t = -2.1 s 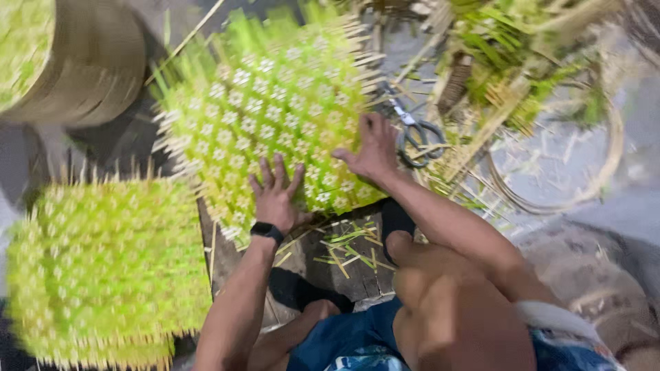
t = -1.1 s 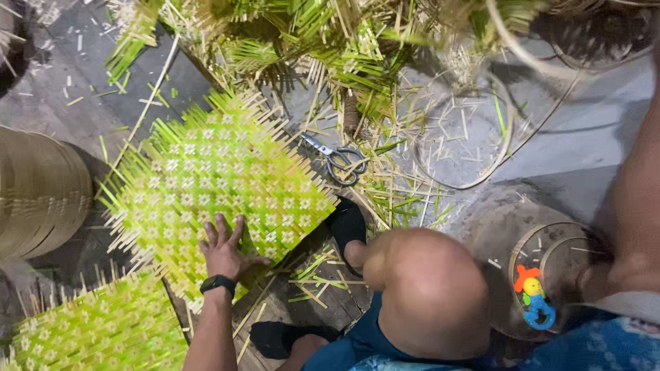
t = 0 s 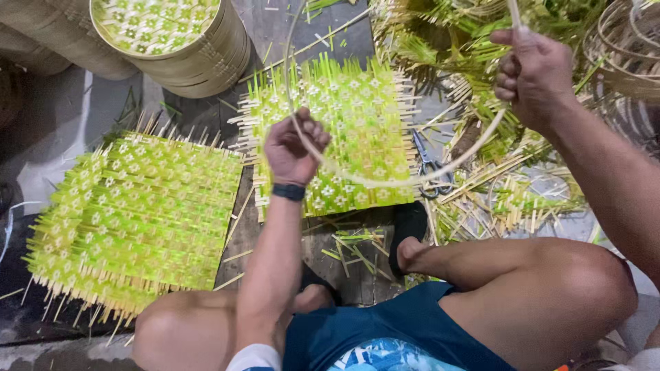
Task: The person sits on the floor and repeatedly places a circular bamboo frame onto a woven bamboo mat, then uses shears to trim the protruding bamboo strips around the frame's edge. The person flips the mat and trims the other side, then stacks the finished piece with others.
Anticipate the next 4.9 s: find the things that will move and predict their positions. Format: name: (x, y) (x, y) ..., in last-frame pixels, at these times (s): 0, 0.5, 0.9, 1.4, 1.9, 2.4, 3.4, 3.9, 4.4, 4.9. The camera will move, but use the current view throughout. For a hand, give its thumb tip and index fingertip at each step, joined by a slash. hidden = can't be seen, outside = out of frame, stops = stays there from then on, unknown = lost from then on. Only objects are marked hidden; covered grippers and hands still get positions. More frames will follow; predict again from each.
thin bamboo hoop: (400, 77) (435, 176) (435, 191) (434, 159) (410, 174) (424, 199) (373, 75) (365, 104) (366, 108) (357, 113)
left hand: (284, 110)/(305, 110) (362, 96)/(367, 129) (354, 98)/(352, 132) (331, 106)/(334, 137) (337, 111)/(340, 139) (353, 121)/(348, 150) (265, 111)/(293, 114) (249, 117)/(261, 137) (255, 102)/(270, 115) (265, 109)/(275, 120)
right hand: (517, 31)/(492, 43) (390, 98)/(431, 79) (374, 109)/(421, 107) (420, 61)/(452, 86) (405, 103)/(425, 64) (344, 141)/(387, 130) (483, 73)/(454, 96) (470, 78)/(460, 65) (467, 82)/(457, 68) (437, 100)/(438, 92)

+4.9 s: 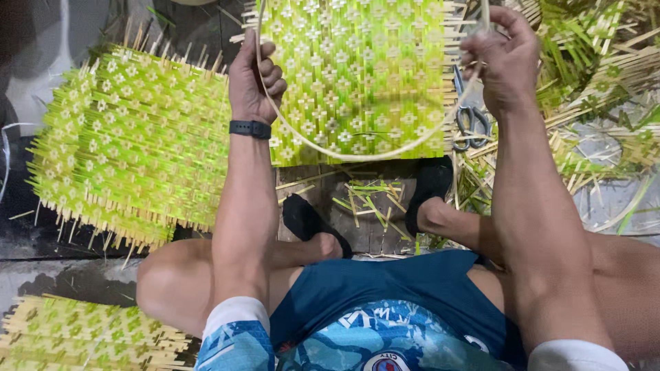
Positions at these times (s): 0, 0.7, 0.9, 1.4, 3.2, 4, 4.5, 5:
green woven bamboo mat: (356, 74) (356, 74) (356, 74) (356, 74) (356, 74) (365, 75) (364, 89) (363, 103)
thin bamboo hoop: (371, 52) (355, 74) (356, 70) (360, 70) hidden (368, 69) (369, 81) (370, 91)
left hand: (249, 34)/(263, 51) (284, 82)/(278, 75) stops
right hand: (480, 30)/(483, 16) (426, 70)/(429, 61) (426, 65)/(428, 57) (435, 66)/(438, 60) (346, 108)/(347, 93) (406, 4)/(403, 4) unknown

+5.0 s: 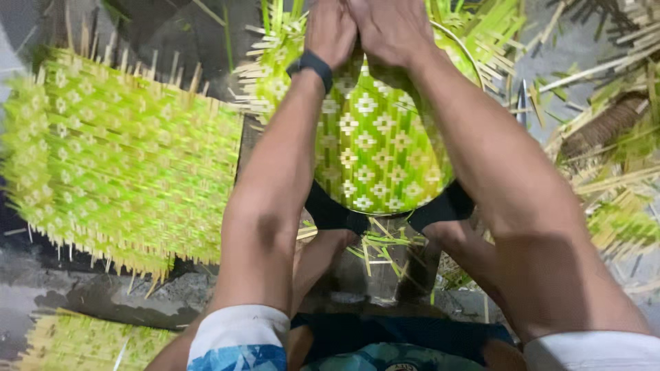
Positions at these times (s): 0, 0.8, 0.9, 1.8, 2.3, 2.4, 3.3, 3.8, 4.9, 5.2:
green woven bamboo mat: (382, 118) (388, 123) (386, 129) (383, 130) (387, 131) (382, 125) (362, 110) (378, 102) (389, 153) (382, 151)
thin bamboo hoop: (392, 115) (387, 130) (379, 139) (388, 138) (392, 143) (384, 144) (370, 127) (385, 101) (409, 160) (402, 152)
metal shears: (523, 108) (523, 108) (523, 108) (523, 108) (523, 108) (523, 108) (523, 108) (523, 108) (523, 108) (510, 167)
round wooden mold: hidden hidden hidden hidden hidden hidden hidden (384, 98) (409, 157) (402, 149)
left hand: (347, 7)/(340, 0) (275, 93)/(286, 98) (263, 118)/(274, 115) (282, 114)/(293, 127) (290, 110)/(299, 119) (287, 117)/(294, 124) (274, 112)/(291, 101) (264, 99)/(287, 93) (371, 157)/(368, 125) (432, 140)/(391, 108)

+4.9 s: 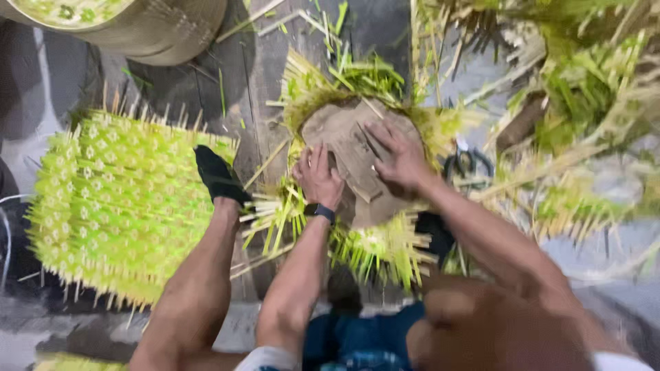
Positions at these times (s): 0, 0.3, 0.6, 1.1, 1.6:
green woven bamboo mat: (359, 170) (356, 169) (347, 153) (347, 154) (349, 148)
thin bamboo hoop: (361, 163) (358, 159) (351, 149) (350, 150) (351, 144)
metal shears: (465, 157) (457, 165) (459, 144) (418, 157) (463, 141)
round wooden mold: (361, 160) (358, 157) (351, 148) (350, 149) (351, 143)
left hand: (334, 167)/(326, 140) (382, 147)/(343, 125) (392, 155)/(354, 118) (391, 157)/(358, 120) (388, 171)/(373, 127)
right hand: (376, 156)/(371, 119) (470, 153)/(484, 144) (454, 178)/(466, 168) (406, 165)/(408, 167) (456, 152)/(473, 151)

